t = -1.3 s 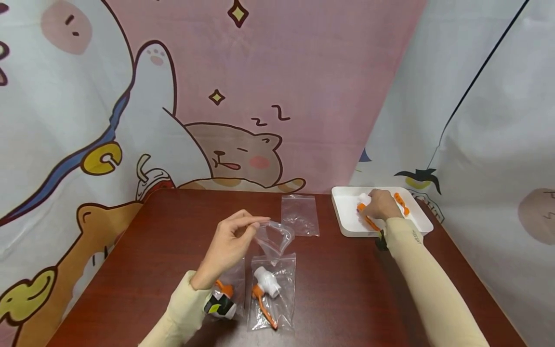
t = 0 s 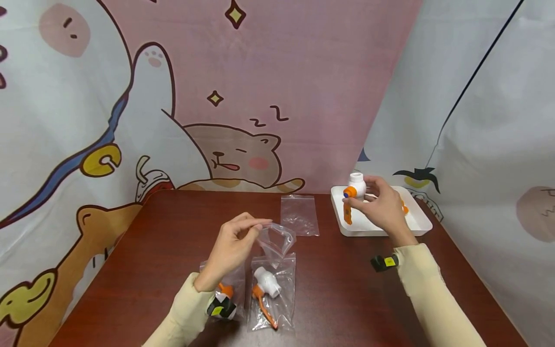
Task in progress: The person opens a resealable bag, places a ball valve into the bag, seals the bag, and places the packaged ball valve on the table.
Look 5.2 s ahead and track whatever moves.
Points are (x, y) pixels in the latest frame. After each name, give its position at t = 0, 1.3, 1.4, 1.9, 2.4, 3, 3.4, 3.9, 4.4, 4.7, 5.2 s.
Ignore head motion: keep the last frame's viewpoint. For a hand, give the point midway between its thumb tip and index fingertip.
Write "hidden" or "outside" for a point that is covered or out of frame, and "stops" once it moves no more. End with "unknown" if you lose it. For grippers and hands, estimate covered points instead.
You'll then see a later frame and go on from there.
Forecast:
clear resealable plastic bag: (277, 243) (282, 247) (282, 248) (282, 251) (281, 259) (280, 260) (285, 255) (284, 249) (287, 258) (288, 260) (290, 262)
white ball valve with orange handle: (355, 190) (307, 212) (303, 216) (295, 236) (289, 245) (288, 243) (286, 258) (281, 251) (289, 262) (293, 267) (297, 271)
left hand: (273, 224) (281, 226) (282, 226) (285, 227) (289, 230) (288, 226) (288, 226) (286, 224) (283, 230) (275, 236) (278, 245)
right hand: (361, 189) (314, 215) (310, 219) (303, 236) (296, 247) (298, 246) (300, 241) (292, 262) (303, 256) (308, 261) (317, 260)

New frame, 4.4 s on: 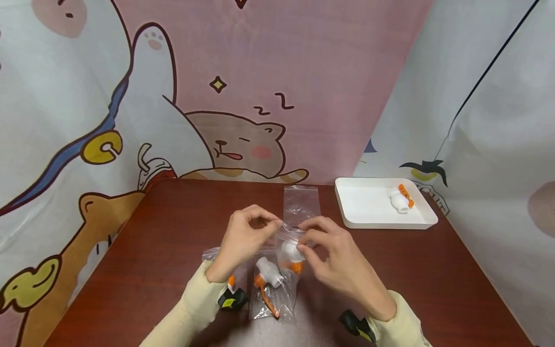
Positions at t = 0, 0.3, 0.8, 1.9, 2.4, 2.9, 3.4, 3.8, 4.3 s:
clear resealable plastic bag: (290, 252) (291, 253) (294, 256) (307, 253) (305, 249) (302, 249) (298, 245) (301, 241) (292, 244)
white ball valve with orange handle: (292, 255) (296, 261) (301, 264) (315, 255) (305, 252) (306, 253) (300, 251) (303, 245) (287, 251)
left hand: (287, 223) (278, 229) (282, 238) (293, 244) (291, 229) (287, 227) (287, 219) (286, 220) (291, 225)
right hand: (307, 250) (312, 255) (321, 254) (331, 239) (331, 237) (331, 238) (328, 238) (329, 234) (322, 235)

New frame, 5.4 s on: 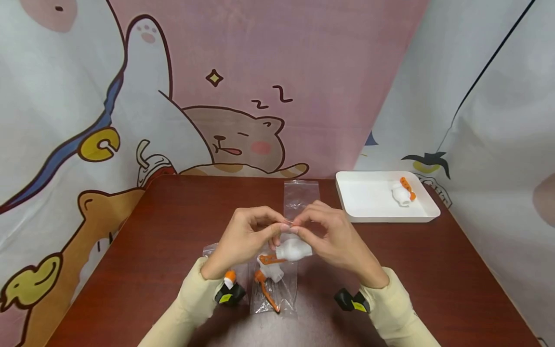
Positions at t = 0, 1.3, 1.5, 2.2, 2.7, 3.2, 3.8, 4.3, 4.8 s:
clear resealable plastic bag: (290, 246) (285, 240) (284, 240) (285, 239) (287, 241) (285, 239) (284, 238) stops
white ball valve with orange handle: (291, 251) (286, 243) (285, 243) (286, 244) (287, 245) (286, 243) (285, 243) (283, 241) (281, 239)
left hand: (295, 229) (290, 224) (290, 224) (293, 223) (293, 225) (293, 223) (291, 221) (285, 216) (283, 216)

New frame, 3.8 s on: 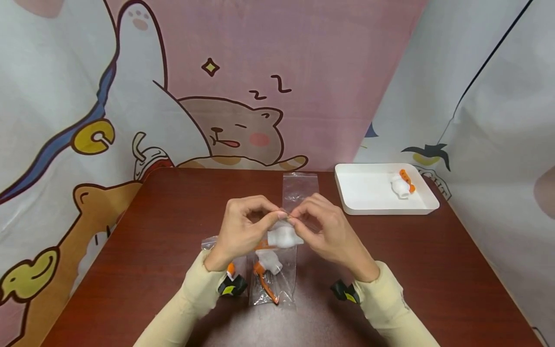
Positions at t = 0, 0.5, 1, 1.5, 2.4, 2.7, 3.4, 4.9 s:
white ball valve with orange handle: (284, 237) (281, 235) (280, 233) (284, 238) (283, 235) (280, 232) (291, 228) (288, 239)
left hand: (289, 215) (284, 211) (281, 210) (292, 219) (281, 212) (276, 211) (274, 205) (288, 213)
right hand: (297, 221) (301, 221) (299, 219) (300, 222) (309, 222) (314, 221) (325, 215) (308, 223)

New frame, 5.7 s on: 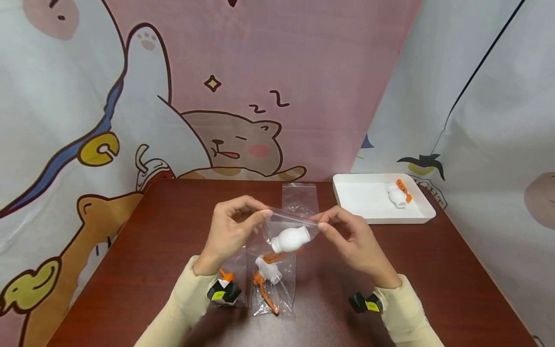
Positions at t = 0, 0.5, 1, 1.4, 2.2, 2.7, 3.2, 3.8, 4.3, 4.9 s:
clear resealable plastic bag: (289, 236) (296, 236) (298, 241) (306, 249) (321, 283) stops
white ball valve with orange handle: (290, 241) (299, 242) (302, 245) (310, 250) (327, 283) stops
left hand: (276, 213) (286, 219) (292, 226) (298, 231) (320, 262) (319, 265) (312, 247) (307, 204) (310, 208) (303, 219)
right hand: (327, 228) (331, 218) (330, 217) (344, 207) (373, 221) stops

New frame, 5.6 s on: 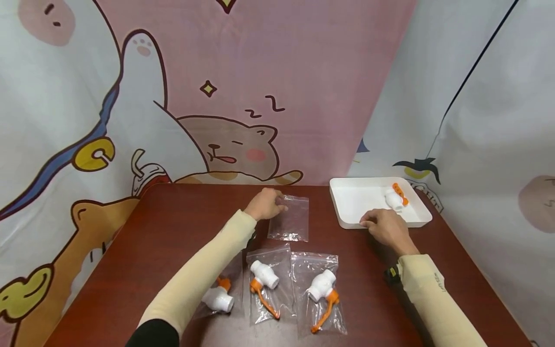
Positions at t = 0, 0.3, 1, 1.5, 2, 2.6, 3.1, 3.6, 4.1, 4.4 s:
clear resealable plastic bag: (290, 218) (289, 218) (288, 220) (286, 214) (290, 204) (284, 203) (284, 215) (295, 235) (296, 242) (294, 238)
left hand: (291, 205) (283, 198) (283, 199) (283, 194) (284, 180) (277, 183) (276, 194) (292, 212) (301, 222) (295, 211)
right hand: (370, 224) (369, 224) (370, 225) (370, 225) (370, 224) (369, 225) (365, 216) (342, 213) (318, 233) (314, 230)

